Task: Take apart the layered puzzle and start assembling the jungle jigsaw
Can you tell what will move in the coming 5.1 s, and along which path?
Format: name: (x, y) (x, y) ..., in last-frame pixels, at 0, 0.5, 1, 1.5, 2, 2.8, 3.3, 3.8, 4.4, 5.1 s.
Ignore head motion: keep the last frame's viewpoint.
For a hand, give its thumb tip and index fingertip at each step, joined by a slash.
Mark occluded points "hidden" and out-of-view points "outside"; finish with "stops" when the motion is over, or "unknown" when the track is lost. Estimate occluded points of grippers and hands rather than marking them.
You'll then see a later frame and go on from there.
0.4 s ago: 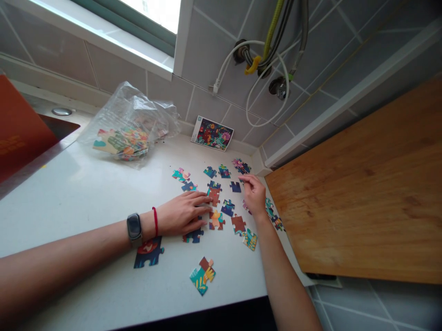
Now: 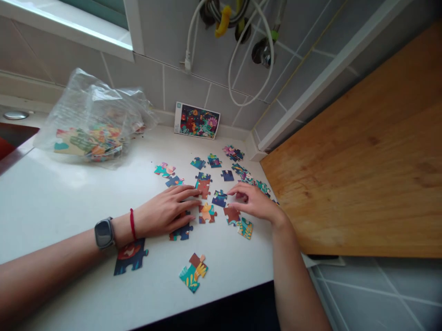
brown jigsaw piece: (232, 214) (232, 211) (230, 205) (223, 218) stops
pink flower jigsaw piece: (229, 151) (229, 151) (229, 151) (229, 151) (229, 151) (231, 150) (236, 150) (247, 160) hidden hidden
left hand: (193, 217)/(204, 205) (191, 214)/(202, 196) (191, 214)/(200, 198) (190, 213)/(200, 201) (192, 215)/(204, 201) (193, 206)/(200, 201) (192, 201)/(195, 203) stops
right hand: (230, 204)/(227, 196) (230, 218)/(235, 207) (229, 196)/(227, 199) (223, 194)/(221, 189) (222, 193)/(219, 191) (233, 154)/(231, 146) (237, 148)/(237, 149) (249, 165)/(248, 159) (240, 161)/(238, 156) (232, 160)/(236, 152)

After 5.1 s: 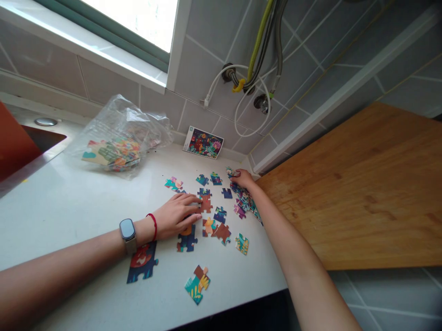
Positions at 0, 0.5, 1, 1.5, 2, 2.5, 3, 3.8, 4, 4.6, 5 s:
navy jigsaw piece with orange patch: (235, 175) (243, 178) (226, 198) (214, 203) (215, 210) (216, 210) (216, 208) (218, 207) (219, 207) (220, 204) (220, 203)
left hand: (201, 216)/(199, 217) (201, 217)/(200, 218) (201, 217)/(199, 218) (201, 219)/(200, 217) (197, 244)/(211, 228) (198, 243)/(211, 221) (197, 228)/(206, 219) stops
right hand: (230, 180)/(234, 173) (240, 178)/(243, 179) (228, 198)/(219, 192) (212, 206)/(208, 196) (223, 220)/(218, 206) (226, 223)/(221, 209) (217, 221)/(210, 212) (219, 211)/(216, 203) (221, 211)/(217, 204) (219, 209)/(217, 200) (218, 209)/(218, 198)

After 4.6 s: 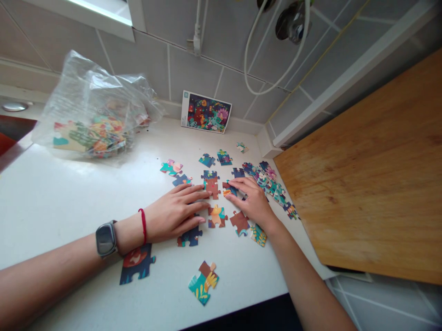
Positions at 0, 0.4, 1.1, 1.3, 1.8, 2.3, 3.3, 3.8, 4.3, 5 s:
orange and teal jigsaw piece: (217, 216) (217, 216) (217, 216) (217, 216) (217, 216) (220, 217) (226, 207) (225, 206) (226, 206) (225, 212)
left hand: (202, 221)/(212, 209) (203, 221)/(210, 209) (203, 220)/(211, 209) (203, 220)/(211, 209) (204, 220)/(211, 209) (203, 220)/(210, 209) (203, 220)/(212, 208) (203, 220)/(211, 209) (203, 220)/(211, 209) (205, 224)/(206, 218)
right hand: (227, 194)/(225, 183) (227, 195)/(225, 182) (227, 195)/(227, 182) (224, 198)/(221, 187) (224, 202)/(220, 195) (222, 229)/(225, 213) (227, 217)/(222, 201) (228, 216)/(222, 203) (232, 205)/(227, 192) (230, 205)/(225, 196)

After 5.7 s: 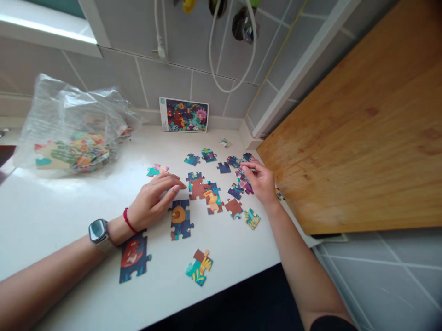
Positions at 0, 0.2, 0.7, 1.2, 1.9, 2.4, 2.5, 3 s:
brown jigsaw piece: (234, 208) (234, 208) (237, 204) (203, 203) (203, 204) (206, 203) (206, 203) (203, 204)
left hand: (178, 188)/(185, 190) (180, 191)/(186, 196) (186, 204)/(196, 202) (189, 207)/(198, 203) (189, 230)/(205, 211) (191, 233)/(206, 212) (191, 232)/(205, 212) (170, 179)/(182, 191)
right hand: (242, 168)/(239, 168) (235, 206)/(232, 195) (238, 202)/(242, 197) (208, 197)/(205, 198) (214, 201)/(204, 193) (215, 201)/(205, 193) (215, 201)/(206, 194) (239, 173)/(226, 171)

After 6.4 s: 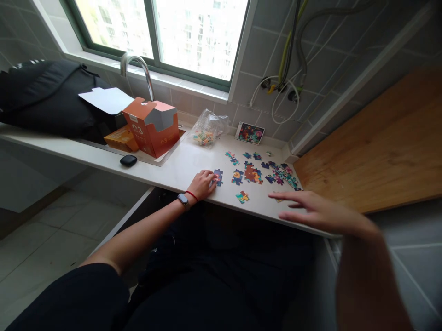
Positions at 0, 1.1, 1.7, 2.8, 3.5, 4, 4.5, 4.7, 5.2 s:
navy jigsaw section with red animal: (218, 177) (220, 176) (226, 170) (225, 174) stops
left hand: (216, 181)/(218, 179) (219, 182)/(222, 174) (240, 188)/(245, 179) (236, 158)/(235, 157) (238, 160)/(238, 161) (238, 162)/(241, 161) (241, 162)/(242, 163) (242, 164)/(243, 165) (243, 166)/(244, 166)

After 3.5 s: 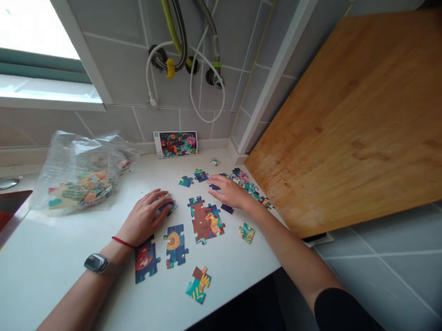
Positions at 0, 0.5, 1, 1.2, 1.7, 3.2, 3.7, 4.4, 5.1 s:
teal leaf-patterned jigsaw piece: hidden hidden hidden hidden hidden (232, 187) (210, 201) (209, 199) (210, 197)
left hand: (169, 207)/(172, 202) (170, 211)/(176, 203) (174, 211)/(178, 206) (177, 214)/(181, 208) (180, 215)/(183, 209) (192, 229)/(197, 221) stops
right hand: (209, 193)/(203, 184) (205, 203)/(200, 194) (247, 194)/(242, 182) (246, 191)/(242, 179) (243, 182)/(239, 174) (226, 193)/(225, 185) (208, 195)/(206, 193) (206, 192)/(204, 194) (209, 190)/(209, 189)

